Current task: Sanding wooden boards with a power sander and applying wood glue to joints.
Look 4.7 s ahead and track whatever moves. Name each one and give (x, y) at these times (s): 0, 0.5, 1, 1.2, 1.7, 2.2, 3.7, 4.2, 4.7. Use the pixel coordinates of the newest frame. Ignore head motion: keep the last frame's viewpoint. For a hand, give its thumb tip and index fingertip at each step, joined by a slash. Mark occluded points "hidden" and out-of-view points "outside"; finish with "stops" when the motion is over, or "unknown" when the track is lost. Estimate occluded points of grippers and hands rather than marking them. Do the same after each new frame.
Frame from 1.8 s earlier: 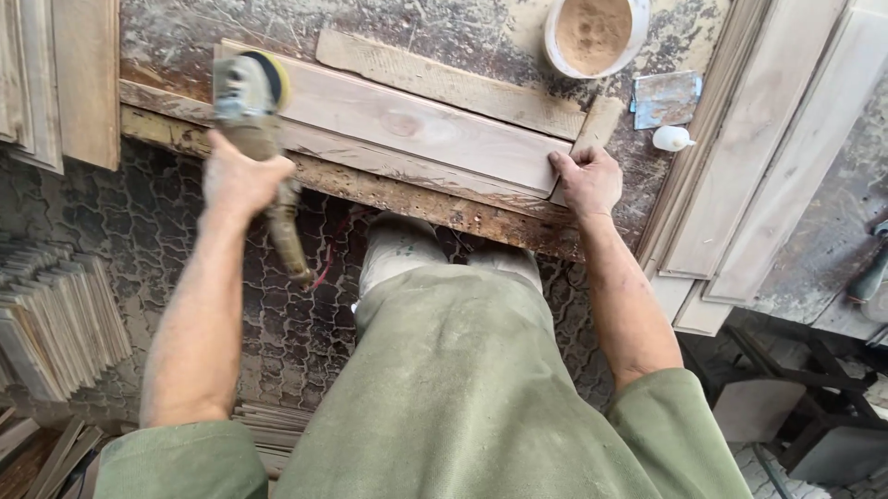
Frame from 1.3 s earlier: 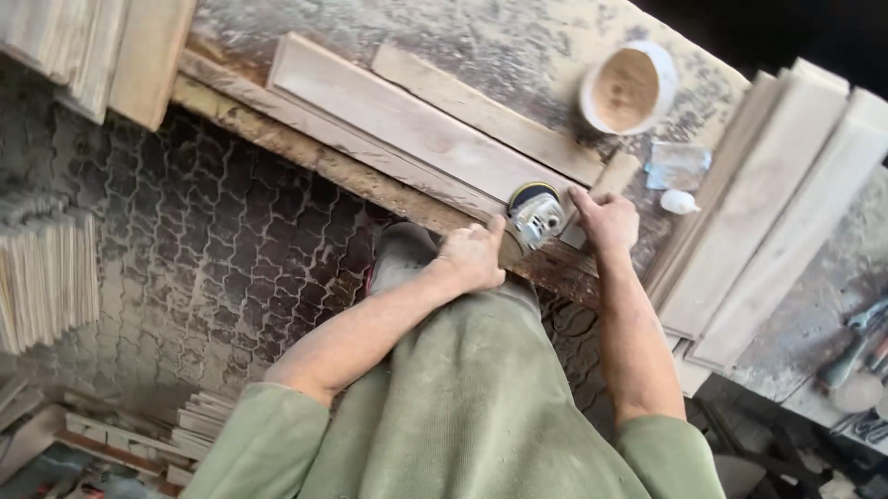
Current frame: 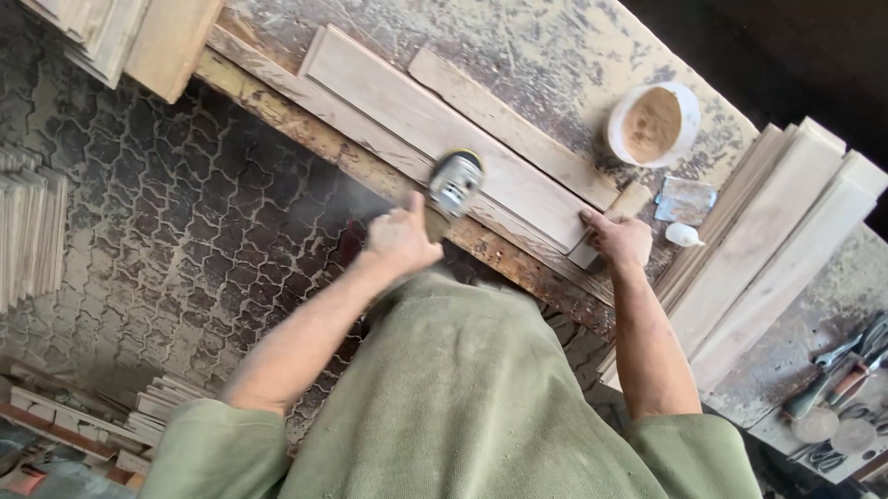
angle grinder sander with yellow disc: (444, 204) (298, 147) (478, 255) (363, 219) outside (3, 288) hidden hidden (137, 246)
long pale wooden board: (447, 139) (447, 139) (447, 139) (427, 124) (376, 144) (319, 67) outside (108, 22) (108, 22)
short pinkish wooden board: (756, 238) (756, 238) (756, 238) (756, 238) (756, 238) (756, 238) (756, 238) (756, 238) (657, 245)
left hand: (435, 244)/(414, 205) (315, 185)/(274, 151) (466, 281)/(457, 240) (373, 264)/(352, 234) outside (23, 299)/(26, 266) unknown
right hand: (582, 216)/(597, 234) (587, 209)/(604, 226) (584, 205)/(598, 215) (482, 166)/(494, 152) (275, 73)/(306, 57) (305, 58)/(331, 66) (166, 6)/(181, 19) (405, 218)/(408, 199) (566, 293)/(638, 295)

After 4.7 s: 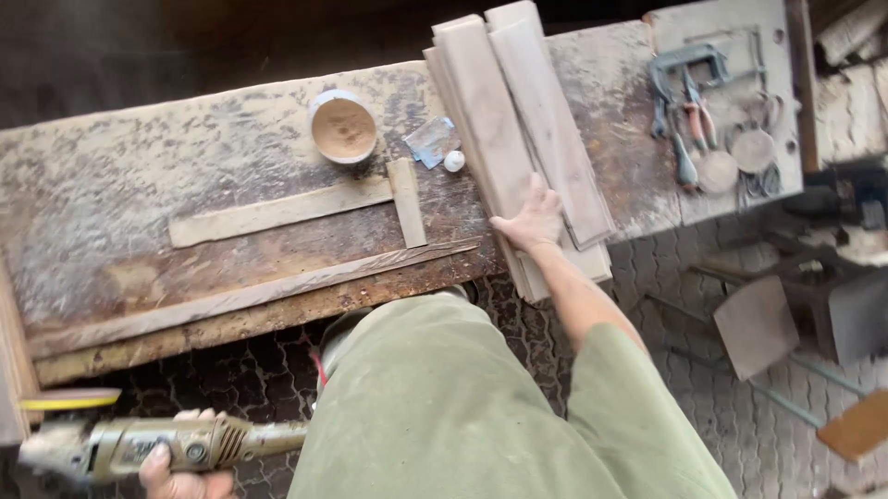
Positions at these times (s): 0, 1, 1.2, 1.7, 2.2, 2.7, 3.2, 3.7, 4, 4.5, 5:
angle grinder sander with yellow disc: (139, 448) (124, 459) (166, 376) (227, 276) (387, 233) (265, 261) (347, 245) (294, 257) (216, 292) (405, 252) (218, 286)
short pinkish wooden board: (493, 128) (309, 243) (312, 238) (330, 223) (320, 228) stops
left hand: (163, 455)/(180, 416) (181, 435)/(131, 430) (215, 378)/(171, 379) (251, 294)/(216, 293) (399, 268)/(366, 252) (295, 285)/(248, 279) (359, 281)/(325, 263) (317, 289)/(277, 281) (250, 312)/(205, 313) (410, 288)/(377, 268) (259, 307)/(209, 307)
right hand: (495, 220)/(540, 174) (398, 258)/(377, 229) (412, 249)/(389, 225) (437, 239)/(425, 217) (446, 235)/(445, 219) (435, 222)/(461, 218) (450, 210)/(452, 211) (432, 204)/(461, 208) (424, 204)/(453, 208) (424, 202)/(448, 213) (427, 204)/(453, 216)

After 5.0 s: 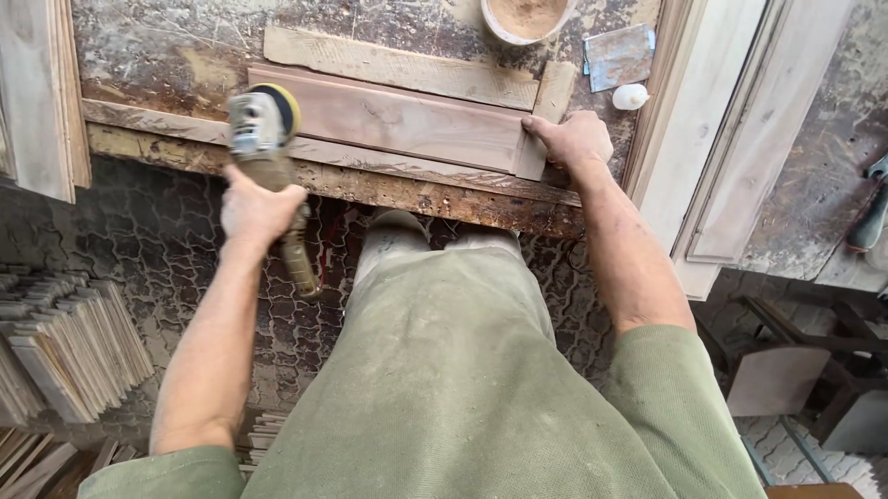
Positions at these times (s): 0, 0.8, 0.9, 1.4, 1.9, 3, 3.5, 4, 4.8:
angle grinder sander with yellow disc: (262, 155) (464, 185) (454, 181) (355, 167) (422, 177) (55, 249) (31, 204) (189, 133) (190, 223)
small white glue bottle: (630, 97) (630, 97) (630, 97) (630, 97) (630, 97) (630, 97) (630, 97) (630, 97) (509, 186)
left hand: (302, 193)/(250, 175) (457, 225)/(436, 193) (454, 225)/(429, 191) (374, 206)/(327, 176) (424, 227)/(393, 198) (25, 256)/outside (20, 235)/(45, 170) (204, 130)/(161, 122) (500, 202)/(490, 197)
right hand: (527, 124)/(552, 148) (522, 120)/(557, 140) (522, 120)/(557, 141) (548, 125)/(577, 143) (555, 124)/(581, 146) (195, 297)/(195, 263) (190, 274)/(205, 226) (530, 199)/(555, 186) (487, 199)/(491, 175)

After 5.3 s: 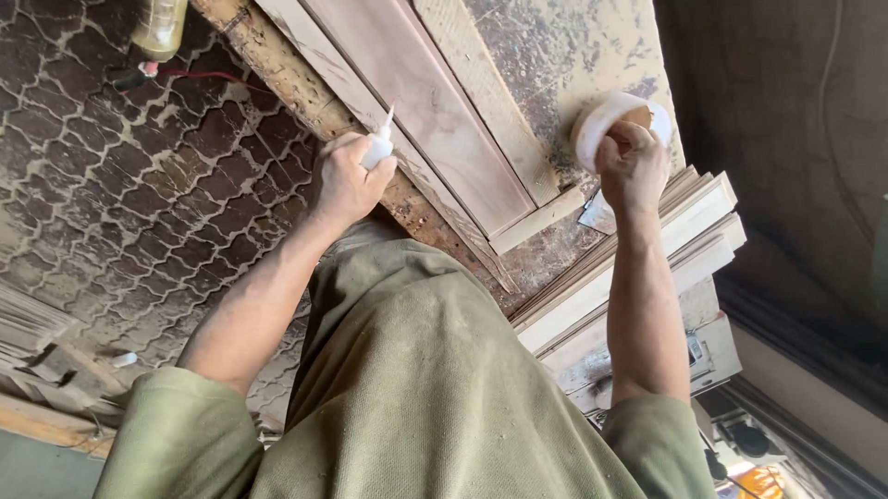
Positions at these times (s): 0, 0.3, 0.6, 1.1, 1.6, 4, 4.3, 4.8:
small white glue bottle: (377, 147) (390, 143) (387, 138) (400, 155) (378, 150) hidden hidden outside
folded blue sandpaper: (598, 213) (598, 213) (598, 213) (598, 213) (598, 213) (423, 72) (478, 144) (447, 114)
left hand: (390, 158)/(377, 157) (397, 153)/(387, 153) (393, 148)/(388, 153) (402, 162)/(395, 168) (394, 162)/(373, 168) unknown
right hand: (605, 139)/(612, 133) (605, 136)/(605, 129) (608, 134)/(605, 130) (612, 131)/(613, 133) (454, 122)/(457, 119) (416, 108)/(407, 69) (461, 160)/(459, 130) (444, 141)/(440, 105)

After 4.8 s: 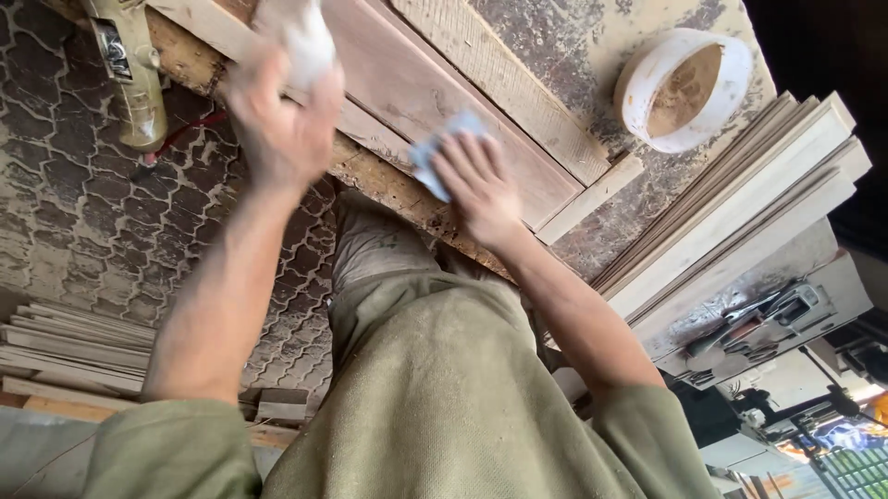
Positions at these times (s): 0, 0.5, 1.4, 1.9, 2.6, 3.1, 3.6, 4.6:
small white glue bottle: (308, 49) (392, 171) (418, 186) (444, 170) (444, 182) (449, 167) (561, 257) (567, 247)
folded blue sandpaper: (447, 152) (552, 214) (555, 217) (554, 217) (549, 221) (554, 222) (619, 258) (611, 241)
left hand: (331, 53)/(325, 67) (398, 174)/(380, 182) (413, 186)/(400, 197) (433, 167)/(417, 182) (437, 180)/(429, 188) (423, 162)/(407, 162) (508, 246)/(499, 238) (515, 238)/(494, 240)
right hand: (450, 183)/(435, 147) (518, 248)/(530, 205) (523, 244)/(532, 208) (519, 244)/(532, 209) (520, 251)/(530, 212) (519, 244)/(529, 216) (603, 274)/(607, 250) (593, 257)/(602, 235)

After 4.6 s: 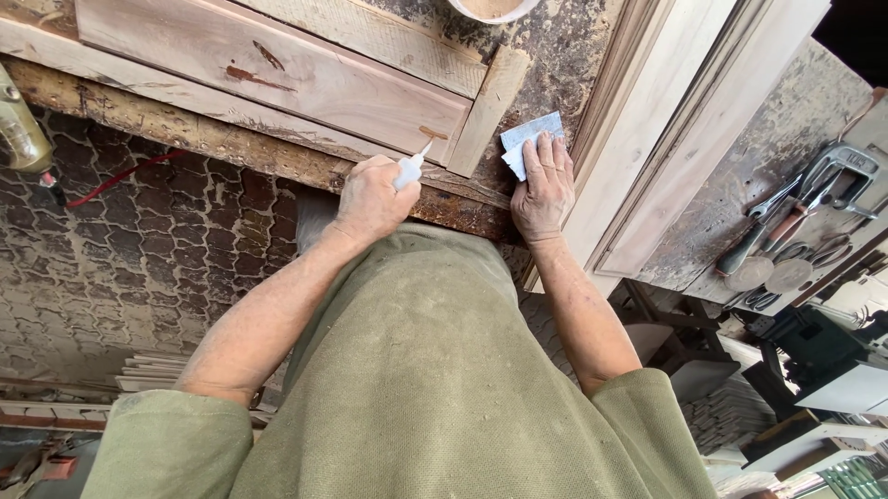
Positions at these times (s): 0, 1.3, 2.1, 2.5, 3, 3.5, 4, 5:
angle grinder sander with yellow disc: (14, 122) (14, 122) outside outside outside (2, 181) (85, 122) (333, 194)
small white glue bottle: (408, 169) (443, 207) (518, 160) stops
folded blue sandpaper: (531, 143) (534, 110) stops
left hand: (415, 180)/(400, 190) (443, 212)/(432, 202) outside outside outside (73, 174)/(37, 160) (157, 184)/(69, 135) (326, 242)/(288, 199)
right hand: (529, 167)/(524, 139) (430, 221)/(443, 176) (426, 209)/(452, 195) (121, 226)/(149, 170) (5, 278)/(42, 228) (197, 281)/(204, 231) (402, 215)/(407, 191) (410, 218)/(447, 163)

